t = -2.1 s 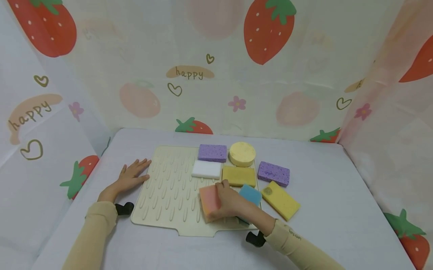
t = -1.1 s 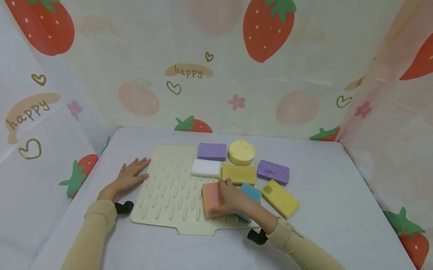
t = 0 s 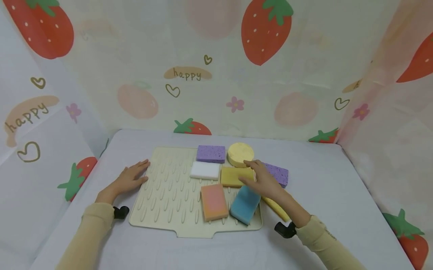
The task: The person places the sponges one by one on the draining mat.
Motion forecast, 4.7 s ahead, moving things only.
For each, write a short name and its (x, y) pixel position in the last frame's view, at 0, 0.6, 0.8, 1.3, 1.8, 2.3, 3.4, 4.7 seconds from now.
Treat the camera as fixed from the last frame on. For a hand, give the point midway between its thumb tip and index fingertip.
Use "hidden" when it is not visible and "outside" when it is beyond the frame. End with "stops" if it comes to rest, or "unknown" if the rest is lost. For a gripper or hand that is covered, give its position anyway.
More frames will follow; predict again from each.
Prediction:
purple rectangular sponge: (275, 174) (275, 174) (275, 174) (271, 173) (272, 173) (274, 170) (261, 156) (230, 163)
right hand: (237, 167) (260, 164) (264, 166) (269, 170) (270, 171) (271, 169) (259, 158) (230, 162)

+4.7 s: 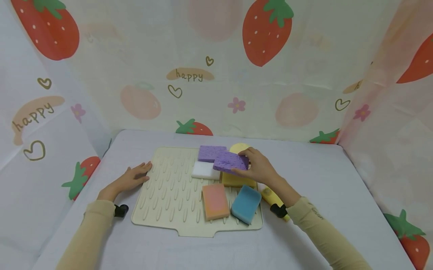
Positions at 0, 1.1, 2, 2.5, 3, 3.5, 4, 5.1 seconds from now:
purple rectangular sponge: (231, 163) (209, 166) (188, 171) (180, 176) (176, 180) (176, 183) stops
right hand: (232, 162) (212, 165) (193, 169) (186, 173) (182, 178) (181, 180) (181, 181) (188, 172)

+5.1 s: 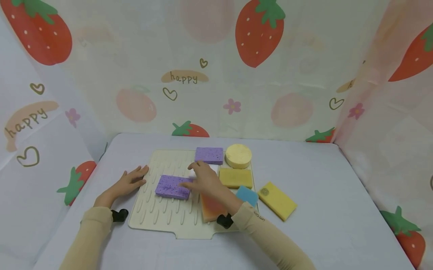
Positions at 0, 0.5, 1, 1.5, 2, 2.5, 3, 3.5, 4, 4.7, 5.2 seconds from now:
right hand: (185, 174) (190, 171) (199, 169) (209, 169) (216, 169) (224, 168) (230, 170) (238, 171) (245, 174) (255, 182) (262, 191)

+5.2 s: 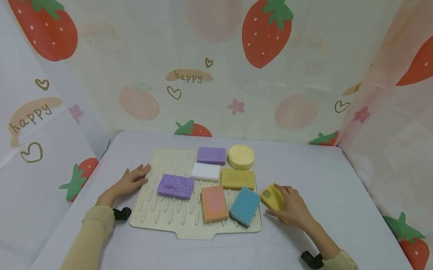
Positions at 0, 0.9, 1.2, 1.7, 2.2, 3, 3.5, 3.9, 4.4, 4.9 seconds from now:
yellow sponge with gray spot: (279, 202) (279, 201) (278, 197) (274, 191) (266, 189) (243, 188) (232, 192) (223, 192) (211, 196) (196, 200)
right hand: (264, 193) (268, 192) (268, 189) (264, 185) (256, 183) (236, 184) (225, 187) (217, 189) (206, 192) (193, 196)

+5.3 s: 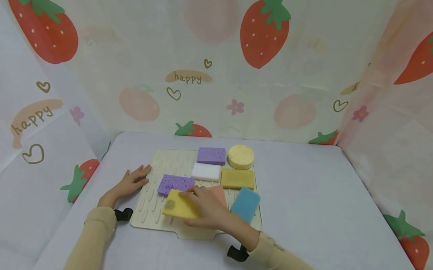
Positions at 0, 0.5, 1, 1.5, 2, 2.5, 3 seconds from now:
yellow sponge with gray spot: (183, 205) (172, 211) (174, 213) stops
right hand: (181, 202) (170, 208) (172, 210) (173, 209) (174, 209) (178, 206) (191, 198)

